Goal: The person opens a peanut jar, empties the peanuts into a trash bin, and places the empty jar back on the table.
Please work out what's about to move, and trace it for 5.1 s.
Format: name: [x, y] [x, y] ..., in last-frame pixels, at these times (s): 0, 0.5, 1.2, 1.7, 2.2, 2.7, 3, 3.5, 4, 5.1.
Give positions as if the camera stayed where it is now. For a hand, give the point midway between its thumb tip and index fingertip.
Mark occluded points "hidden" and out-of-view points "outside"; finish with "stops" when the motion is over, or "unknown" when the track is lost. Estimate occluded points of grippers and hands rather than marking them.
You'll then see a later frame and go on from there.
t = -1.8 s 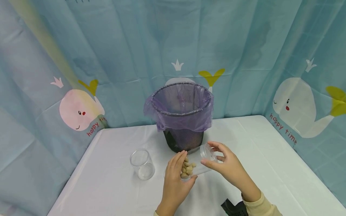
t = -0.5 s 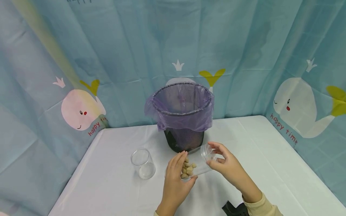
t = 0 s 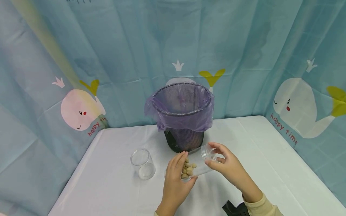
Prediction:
clear plastic peanut jar: [196, 162] [195, 162] [195, 163] [196, 163] [190, 161] [187, 158] stops
clear round jar lid: [211, 154] [211, 154] [210, 155] [212, 156] [217, 152] [215, 156] [216, 157] [217, 160] [218, 163] [218, 166]
left hand: [189, 168] [189, 168] [189, 168] [190, 169] [184, 165] [180, 163] stops
right hand: [204, 152] [204, 152] [204, 152] [207, 153] [211, 150] [209, 154] [210, 155] [211, 159] [213, 163] [214, 166]

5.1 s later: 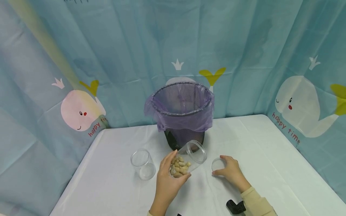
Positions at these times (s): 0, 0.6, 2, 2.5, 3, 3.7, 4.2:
clear plastic peanut jar: [187, 159] [183, 153] [156, 105] [156, 97] [161, 90] [166, 86] [165, 89]
left hand: [181, 164] [176, 157] [150, 108] [150, 98] [155, 91] [160, 88] [158, 90]
right hand: [215, 166] [214, 161] [222, 92] [212, 85] [209, 85] [204, 89] [203, 91]

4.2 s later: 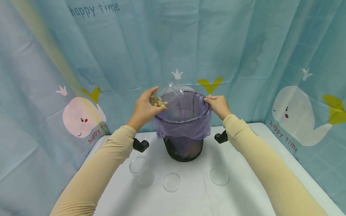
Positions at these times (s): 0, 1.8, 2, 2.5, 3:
clear plastic peanut jar: [165, 97] [169, 95] [173, 102] stops

